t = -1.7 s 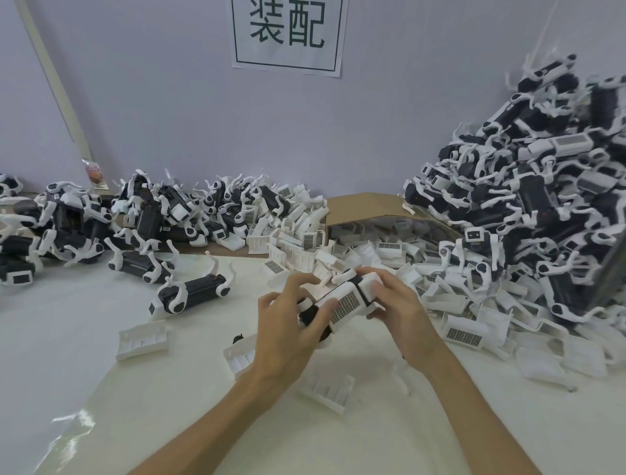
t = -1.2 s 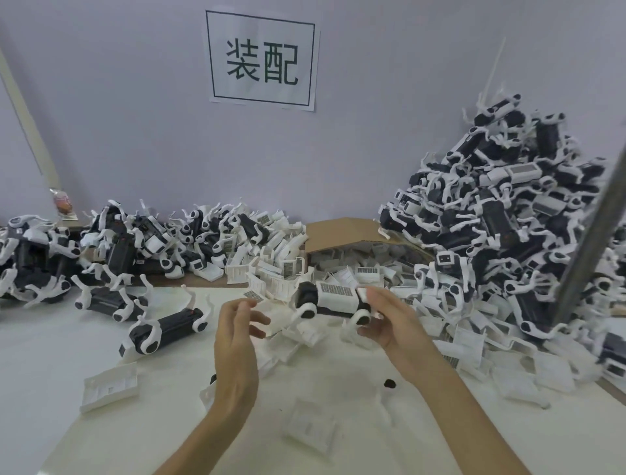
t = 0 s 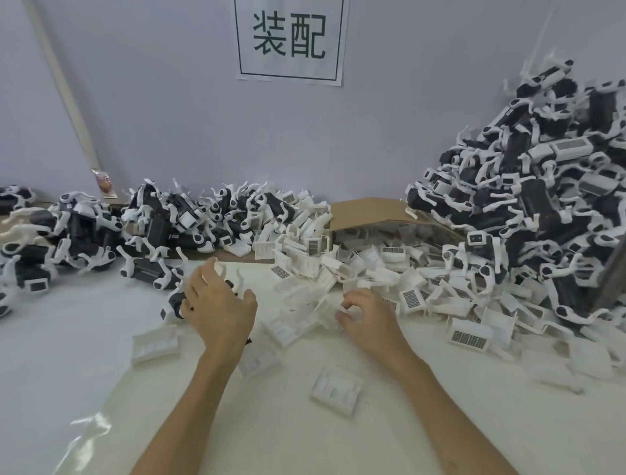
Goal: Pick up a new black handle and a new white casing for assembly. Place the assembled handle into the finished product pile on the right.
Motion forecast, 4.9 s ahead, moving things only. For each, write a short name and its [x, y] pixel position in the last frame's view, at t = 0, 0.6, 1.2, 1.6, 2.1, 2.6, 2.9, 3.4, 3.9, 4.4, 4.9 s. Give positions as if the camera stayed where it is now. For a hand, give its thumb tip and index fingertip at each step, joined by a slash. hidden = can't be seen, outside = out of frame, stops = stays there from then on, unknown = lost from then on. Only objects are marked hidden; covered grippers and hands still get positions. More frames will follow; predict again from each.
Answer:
black handle with white legs: [192, 297] [213, 320] [279, 289] [304, 317] [306, 313] [320, 297] [319, 298] [318, 302] stops
white casing with grid panel: [349, 310] [351, 296] [351, 323] [357, 316] [343, 321] [360, 302] [353, 302] [353, 282] [328, 285] [327, 287] [325, 290]
left hand: [244, 291]/[211, 261] [255, 289]/[268, 283] [250, 263]/[246, 264] [284, 274]/[282, 270] [289, 280]/[293, 268] [309, 283]/[316, 258] [298, 268]/[321, 278] [290, 260]/[320, 283] stops
right hand: [337, 315]/[342, 317] [346, 300]/[346, 305] [355, 319]/[330, 301] [347, 313]/[324, 274] [328, 310]/[321, 302] [350, 306]/[337, 307] [346, 306]/[341, 309] [357, 285]/[354, 262] [338, 293]/[328, 277] [336, 298]/[331, 278] [332, 302]/[326, 283]

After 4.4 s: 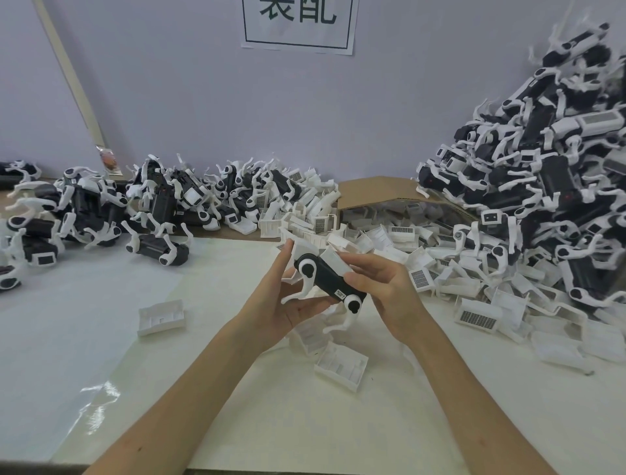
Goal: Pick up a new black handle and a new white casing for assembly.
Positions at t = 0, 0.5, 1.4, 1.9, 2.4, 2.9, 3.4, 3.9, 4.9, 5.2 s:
black handle with white legs: [329, 280] [328, 280] [329, 272] [329, 276] [337, 282] [330, 266] [319, 271] [334, 284] [466, 77] hidden
white casing with grid panel: [335, 263] [333, 267] [336, 270] [335, 275] [340, 285] [328, 263] [321, 263] [335, 278] [472, 65] hidden
left hand: [298, 240]/[329, 258] [296, 239]/[329, 259] [307, 241]/[327, 247] [329, 273]/[328, 251] [341, 285]/[336, 258] [322, 272]/[318, 249] [321, 270]/[312, 251] [326, 275]/[333, 270] [287, 260]/[301, 263] [295, 263]/[308, 268]
right hand: [344, 275]/[340, 254] [340, 279]/[334, 260] [337, 274]/[332, 264] [332, 281]/[332, 271] [339, 266]/[331, 277] [337, 279]/[332, 251] [352, 258]/[354, 265] [366, 252]/[363, 266] [510, 99]/[488, 102] [462, 151]/[461, 138]

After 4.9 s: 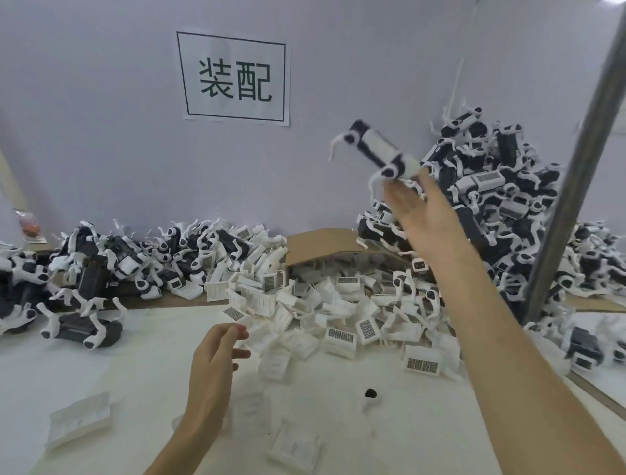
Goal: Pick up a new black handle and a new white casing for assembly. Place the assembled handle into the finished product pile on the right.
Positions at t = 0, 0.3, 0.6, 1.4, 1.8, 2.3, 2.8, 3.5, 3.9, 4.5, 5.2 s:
black handle with white legs: [379, 151] hidden hidden hidden [302, 229] stops
black handle with white legs: [83, 329] [83, 329] [83, 329] [83, 329] [95, 326] [196, 278] [261, 323] [268, 309] [286, 317] [296, 321] [269, 328]
white casing with grid panel: hidden hidden hidden [334, 336] [330, 322] [339, 311] [342, 305] [319, 302] [310, 313] [312, 310] [281, 313]
left hand: [232, 329]/[247, 331] [240, 332]/[253, 336] [239, 332]/[253, 337] [185, 315]/[173, 288] [102, 339]/[105, 323] [178, 260]/[188, 258] [226, 301]/[226, 327] [273, 339]/[254, 320] [278, 347]/[267, 337] [288, 362]/[281, 349] [262, 354]/[254, 352]
right hand: [412, 173]/[397, 174] [384, 213]/[381, 202] [295, 351]/[298, 324] [331, 344]/[326, 328] [331, 333]/[323, 311] [339, 322]/[344, 293] [333, 319]/[346, 287] [308, 328]/[318, 304] [316, 330]/[313, 292] [316, 344]/[307, 297] [290, 361]/[279, 299]

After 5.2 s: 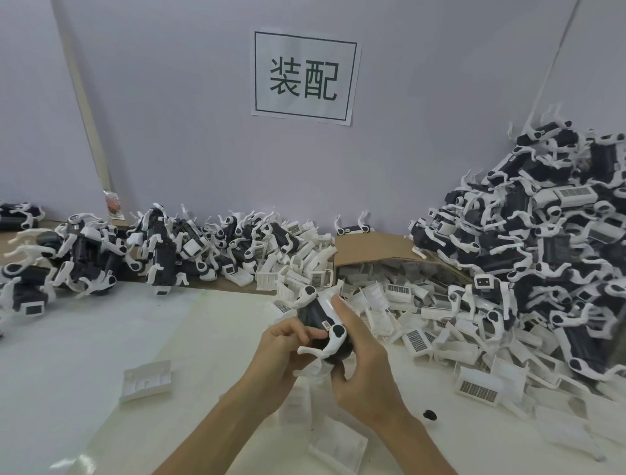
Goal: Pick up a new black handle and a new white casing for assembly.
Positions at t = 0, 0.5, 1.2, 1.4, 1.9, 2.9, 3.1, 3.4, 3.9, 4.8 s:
black handle with white legs: [324, 325] [330, 328] [324, 328] [326, 329] [327, 331] [315, 324] [319, 319] [318, 324] [316, 334] [336, 345]
white casing with grid panel: [334, 311] [335, 318] [330, 316] [330, 315] [329, 317] [322, 312] [325, 309] [325, 312] [323, 331] [342, 347]
left hand: [311, 350]/[307, 346] [323, 355]/[328, 350] [330, 313]/[345, 320] [332, 315]/[345, 325] [333, 321]/[344, 326] [317, 306]/[328, 311] [315, 305]/[330, 312] [320, 308]/[323, 300] [315, 308]/[334, 324] [343, 332]/[349, 331]
right hand: [338, 362]/[334, 297] [342, 348]/[334, 301] [334, 341]/[332, 302] [335, 342]/[334, 301] [332, 341]/[334, 305] [320, 357]/[322, 300] [343, 357]/[323, 335] [344, 349]/[318, 332] [322, 339]/[315, 338] [346, 321]/[330, 329]

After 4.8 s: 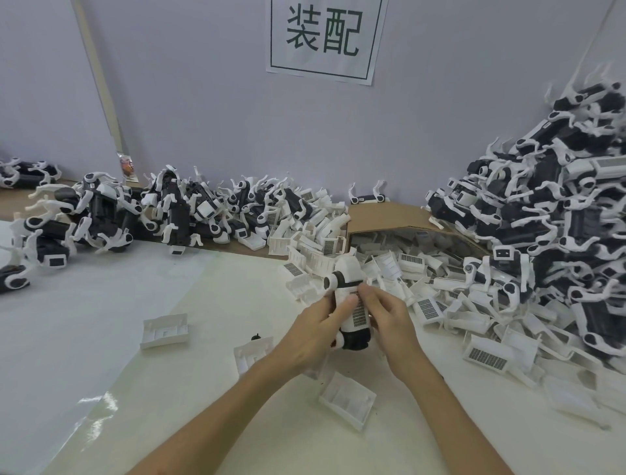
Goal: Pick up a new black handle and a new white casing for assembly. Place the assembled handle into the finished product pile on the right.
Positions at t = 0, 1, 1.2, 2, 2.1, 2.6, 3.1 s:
black handle with white legs: [350, 305] [350, 289] [357, 292] [380, 319] [413, 238] hidden hidden
white casing with grid panel: [354, 309] [354, 291] [357, 297] [381, 309] [417, 231] hidden hidden
left hand: [356, 294]/[362, 295] [356, 313]/[347, 282] [356, 320]/[358, 289] [288, 274]/[299, 276] [286, 277]/[298, 278] [292, 275]/[303, 280] [307, 276]/[316, 282]
right hand: [360, 283]/[342, 291] [357, 288]/[376, 281] [370, 280]/[370, 269] [401, 292]/[400, 290] [443, 225]/[439, 230] [417, 256]/[434, 235] [359, 311]/[353, 300]

